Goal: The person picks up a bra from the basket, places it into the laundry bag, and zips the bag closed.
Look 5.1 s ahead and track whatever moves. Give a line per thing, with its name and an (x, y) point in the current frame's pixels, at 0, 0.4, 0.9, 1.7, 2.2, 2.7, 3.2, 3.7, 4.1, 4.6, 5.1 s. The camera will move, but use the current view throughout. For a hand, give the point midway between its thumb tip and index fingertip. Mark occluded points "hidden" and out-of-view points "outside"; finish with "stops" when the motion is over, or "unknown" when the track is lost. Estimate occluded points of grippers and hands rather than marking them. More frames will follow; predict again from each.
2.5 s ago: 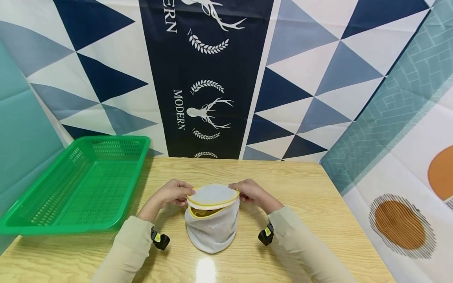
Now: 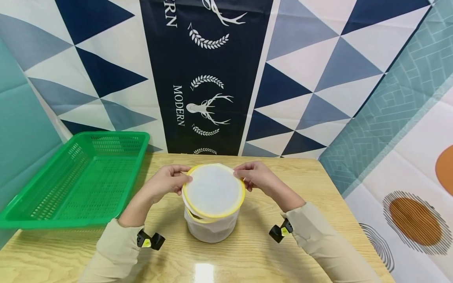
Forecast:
left hand: (199, 175) (201, 176) (202, 174) (218, 169) (213, 167) (209, 167) stops
right hand: (241, 173) (234, 170) (230, 172) (230, 172) (230, 173) (233, 173) (223, 168) (216, 171) (218, 171) stops

